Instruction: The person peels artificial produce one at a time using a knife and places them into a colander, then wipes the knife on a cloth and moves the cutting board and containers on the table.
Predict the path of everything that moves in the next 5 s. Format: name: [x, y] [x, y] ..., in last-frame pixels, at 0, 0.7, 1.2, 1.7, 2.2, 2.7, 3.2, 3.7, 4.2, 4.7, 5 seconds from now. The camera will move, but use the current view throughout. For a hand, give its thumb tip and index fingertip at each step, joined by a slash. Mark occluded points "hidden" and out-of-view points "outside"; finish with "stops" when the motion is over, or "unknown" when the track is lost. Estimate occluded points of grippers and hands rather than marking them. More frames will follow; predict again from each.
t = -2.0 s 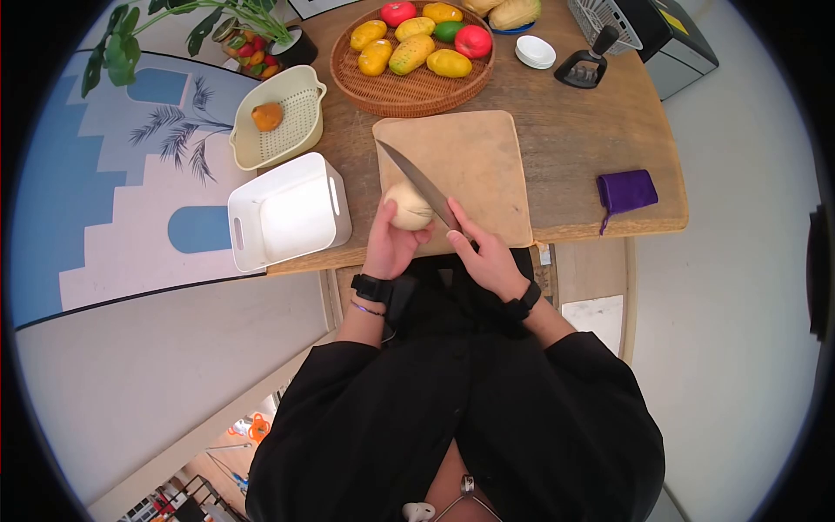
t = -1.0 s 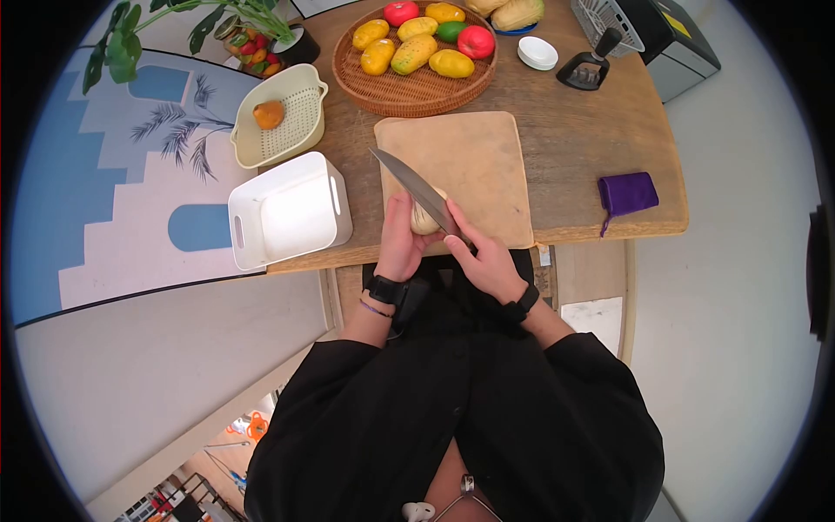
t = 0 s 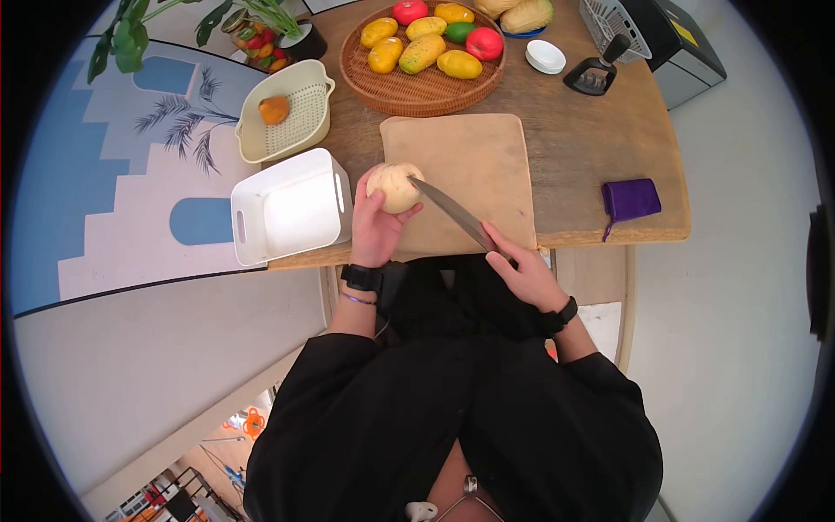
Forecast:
cream-colored artificial pear: [394, 188] [384, 197] [391, 196] [386, 192] [392, 199] [389, 199] [389, 204] [388, 210] [387, 207] [384, 214] [406, 207]
left hand: [375, 188]/[382, 165] [361, 197]/[379, 175] [366, 193]/[383, 164] [353, 192]/[380, 171] [355, 184]/[395, 177] [351, 194]/[394, 184] [355, 190]/[397, 183] [351, 194]/[398, 192] [356, 207]/[389, 181] [350, 198]/[400, 199] [377, 190]/[418, 198]

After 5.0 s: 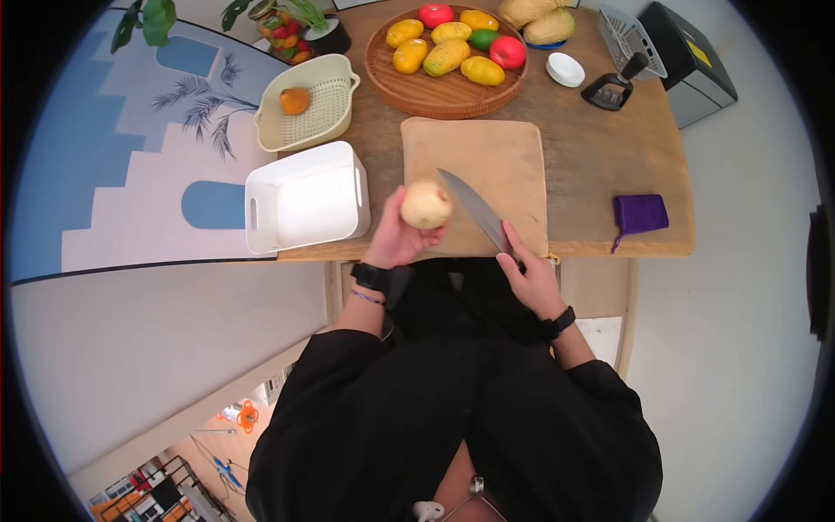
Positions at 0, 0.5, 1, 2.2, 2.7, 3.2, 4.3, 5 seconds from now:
kitchen knife: [484, 215] [472, 187] [488, 191] [520, 234] [514, 220] [491, 195] [496, 180] [514, 184]
cream-colored artificial pear: [425, 205] [407, 194] [317, 100] [330, 87] stops
yellow artificial mango: [483, 70] [483, 70] [483, 70] [488, 72] [470, 65] [455, 176] [463, 203] [460, 205]
left hand: [397, 187]/[436, 198] [420, 212]/[397, 171] [327, 104]/[309, 87] [477, 85]/[499, 62] [484, 73]/[462, 47] [457, 186]/[453, 156] [472, 224]/[462, 182] [460, 212]/[463, 179]
right hand: [501, 259]/[506, 222] [489, 238]/[487, 206] [502, 243]/[508, 208] [526, 283]/[534, 245] [523, 272]/[531, 233] [501, 251]/[512, 212] [503, 227]/[510, 191] [523, 233]/[535, 194]

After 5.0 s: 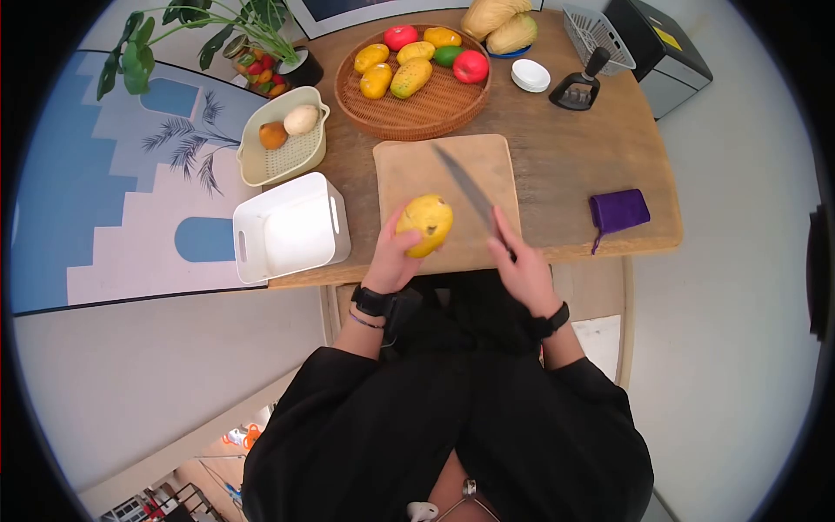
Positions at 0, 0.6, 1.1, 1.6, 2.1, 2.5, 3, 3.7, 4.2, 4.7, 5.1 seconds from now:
kitchen knife: [476, 198] [469, 208] [464, 211] [432, 235] [469, 204] [459, 204] [453, 203] [430, 227] [416, 256] [414, 239] [460, 205]
yellow artificial mango: [425, 224] [423, 233] [408, 218] [409, 212] [415, 218] [414, 221] [395, 216] [389, 215] [403, 219] [430, 237] [425, 240]
left hand: [423, 232]/[425, 199] [389, 212]/[440, 215] [388, 203]/[418, 197] [384, 209]/[410, 198] [418, 236]/[403, 194] [421, 249]/[407, 200] [372, 210]/[410, 207] [379, 217]/[399, 197] [376, 203]/[418, 209] [406, 219]/[446, 226] [410, 218]/[443, 219]
right hand: [490, 245]/[499, 206] [486, 263]/[494, 218] [479, 259]/[486, 219] [464, 274]/[467, 230] [485, 247]/[490, 208] [479, 253]/[481, 213] [471, 247]/[475, 209] [462, 273]/[459, 228] [450, 291]/[442, 250] [441, 279]/[443, 233] [477, 247]/[483, 211]

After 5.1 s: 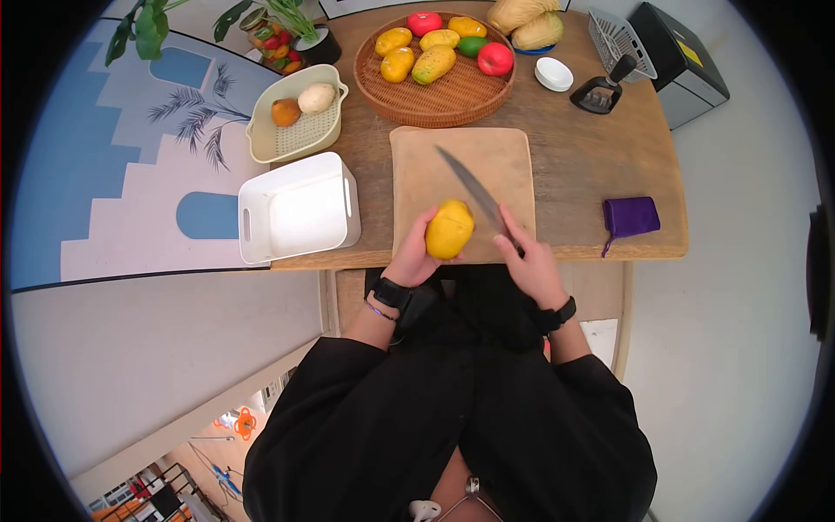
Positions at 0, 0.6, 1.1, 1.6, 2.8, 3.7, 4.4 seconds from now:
kitchen knife: [481, 197] [426, 241] [469, 199] [431, 239] [482, 195] [468, 197] [428, 235]
yellow artificial mango: [449, 230] [446, 213] [448, 232] [449, 212] [440, 221] [441, 226] [444, 211]
right hand: [495, 241]/[504, 205] [458, 279]/[458, 234] [487, 243]/[493, 206] [465, 278]/[464, 234] [495, 238]/[502, 205] [488, 239]/[495, 202] [456, 274]/[459, 230]

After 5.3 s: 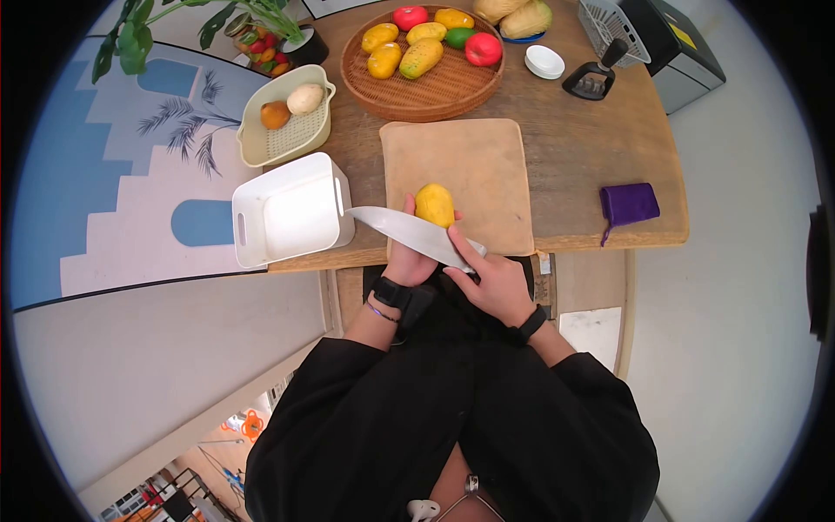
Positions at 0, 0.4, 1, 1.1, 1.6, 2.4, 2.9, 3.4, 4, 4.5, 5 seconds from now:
kitchen knife: [420, 236] [425, 225] [427, 229] [418, 240] [433, 214] [416, 242] [458, 196] [417, 237] [459, 197] [418, 236] [459, 192]
yellow artificial mango: [434, 207] [435, 212] [430, 212] [431, 212] [434, 228] [435, 212] [436, 230] [434, 213] [435, 229] [433, 210] [438, 225]
left hand: [401, 195]/[445, 201] [402, 200]/[439, 204] [398, 204]/[432, 207] [405, 199]/[442, 205] [409, 206]/[444, 210] [408, 202]/[442, 205] [415, 206]/[450, 212] [407, 201]/[444, 203] [417, 205]/[450, 207] [405, 194]/[444, 200] [415, 203]/[443, 207]
right hand: [450, 273]/[451, 228] [453, 266]/[457, 221] [458, 265]/[462, 221] [449, 277]/[449, 232] [455, 259]/[459, 215] [448, 275]/[446, 230] [476, 231]/[481, 200] [451, 275]/[447, 231] [479, 232]/[484, 203] [450, 271]/[448, 230] [475, 228]/[477, 200]

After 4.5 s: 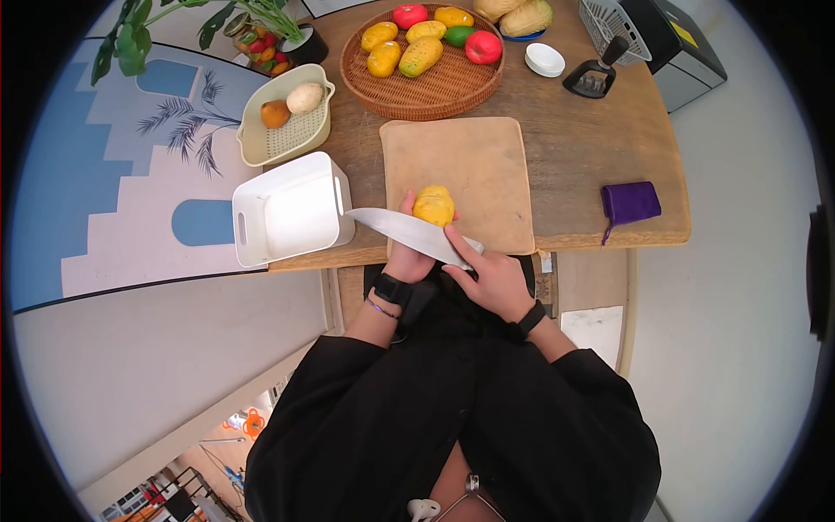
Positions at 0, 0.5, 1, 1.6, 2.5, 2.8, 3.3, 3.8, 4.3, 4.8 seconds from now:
kitchen knife: [417, 235] [459, 191] [418, 237] [465, 185] [463, 189] [440, 210] [433, 204] [418, 229] [444, 194] [417, 234]
yellow artificial mango: [433, 209] [438, 224] [437, 208] [438, 221] [439, 225] [435, 218] [435, 228] [439, 206] [435, 230] [431, 206]
left hand: [404, 193]/[444, 198] [415, 202]/[443, 206] [410, 195]/[444, 198] [413, 203]/[448, 208] [417, 207]/[448, 212] [417, 199]/[446, 206] [412, 203]/[442, 203] [410, 198]/[445, 203] [414, 206]/[445, 210] [401, 195]/[440, 200]
right hand: [450, 270]/[448, 229] [475, 227]/[477, 199] [454, 270]/[449, 226] [479, 227]/[484, 195] [483, 227]/[487, 193] [473, 249]/[476, 208] [461, 248]/[462, 205] [456, 264]/[455, 219] [467, 237]/[471, 197] [453, 269]/[448, 226]

